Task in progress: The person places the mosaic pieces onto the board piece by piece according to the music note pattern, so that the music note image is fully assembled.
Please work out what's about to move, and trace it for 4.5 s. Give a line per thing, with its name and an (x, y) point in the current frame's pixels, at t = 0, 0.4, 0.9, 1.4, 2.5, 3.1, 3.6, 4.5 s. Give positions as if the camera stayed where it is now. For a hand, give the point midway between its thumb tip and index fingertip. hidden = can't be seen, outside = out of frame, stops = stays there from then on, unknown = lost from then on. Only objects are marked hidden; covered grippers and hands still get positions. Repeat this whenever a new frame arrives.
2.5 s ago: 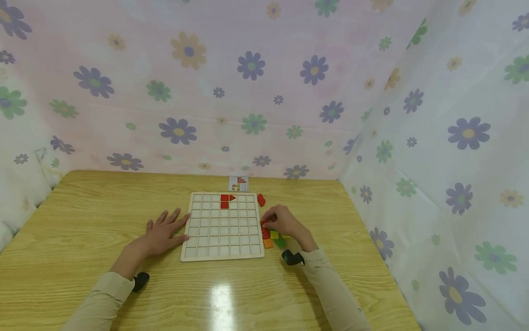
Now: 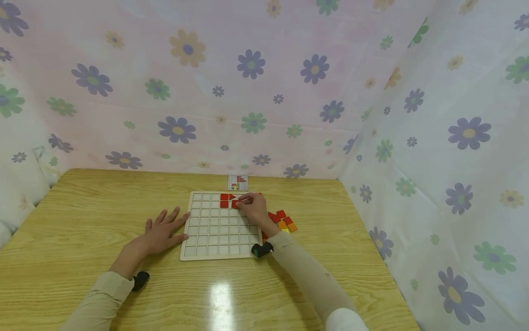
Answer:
right hand: (241, 203) (239, 203) (239, 204) (239, 203) (257, 200) (276, 211) (273, 216) (265, 218)

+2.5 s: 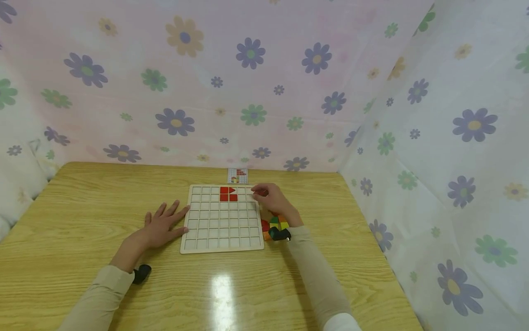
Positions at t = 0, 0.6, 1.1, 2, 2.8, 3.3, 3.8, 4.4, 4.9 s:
red triangle mosaic tile: (271, 209) (271, 209) (267, 208) (264, 211) (259, 204) (250, 207) (248, 201) (247, 198) (245, 196)
right hand: (257, 194) (276, 205) (274, 210) (265, 212) (263, 204) (255, 205) (251, 200) stops

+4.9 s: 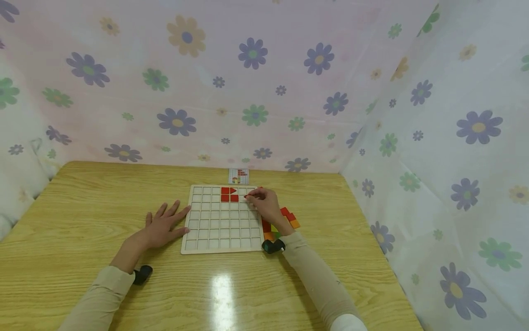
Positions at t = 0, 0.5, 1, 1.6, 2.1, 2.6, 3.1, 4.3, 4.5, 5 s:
red square mosaic tile: hidden hidden hidden hidden hidden hidden (283, 211) (279, 211) (275, 211) (253, 222)
right hand: (251, 196) (248, 197) (246, 198) (245, 199) (246, 197) (261, 190) (285, 208) (287, 212) (281, 213) (259, 219)

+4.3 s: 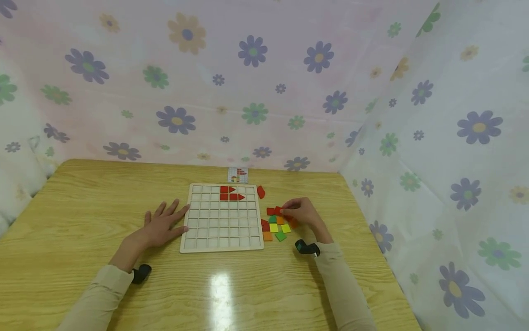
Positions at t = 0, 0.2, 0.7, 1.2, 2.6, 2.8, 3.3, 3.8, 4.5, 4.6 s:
red square mosaic tile: (279, 211) (274, 210) (252, 221) (242, 218) (227, 204) stops
right hand: (287, 211) (280, 212) (258, 219) (248, 216) (231, 204) stops

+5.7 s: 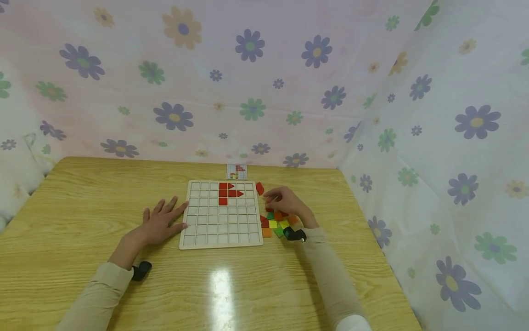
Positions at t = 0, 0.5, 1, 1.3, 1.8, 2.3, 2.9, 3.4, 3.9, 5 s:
red square mosaic tile: (269, 207) (269, 206) (269, 206) (269, 205) (268, 203) (264, 208) (257, 205) (249, 205) (243, 206) (237, 202)
right hand: (270, 202) (275, 206) (275, 207) (275, 206) (275, 204) (269, 206) (261, 201) (254, 204) (250, 204) (242, 202)

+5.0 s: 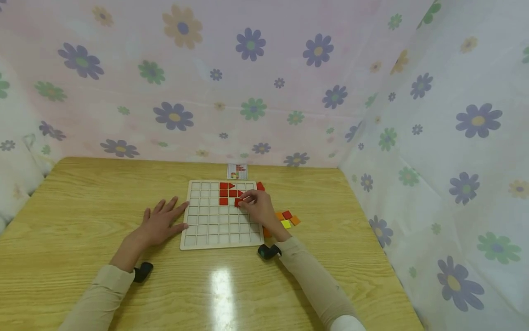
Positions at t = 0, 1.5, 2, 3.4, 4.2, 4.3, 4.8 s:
right hand: (243, 202) (239, 200) (238, 200) (247, 206) (287, 214) (290, 214) (292, 216)

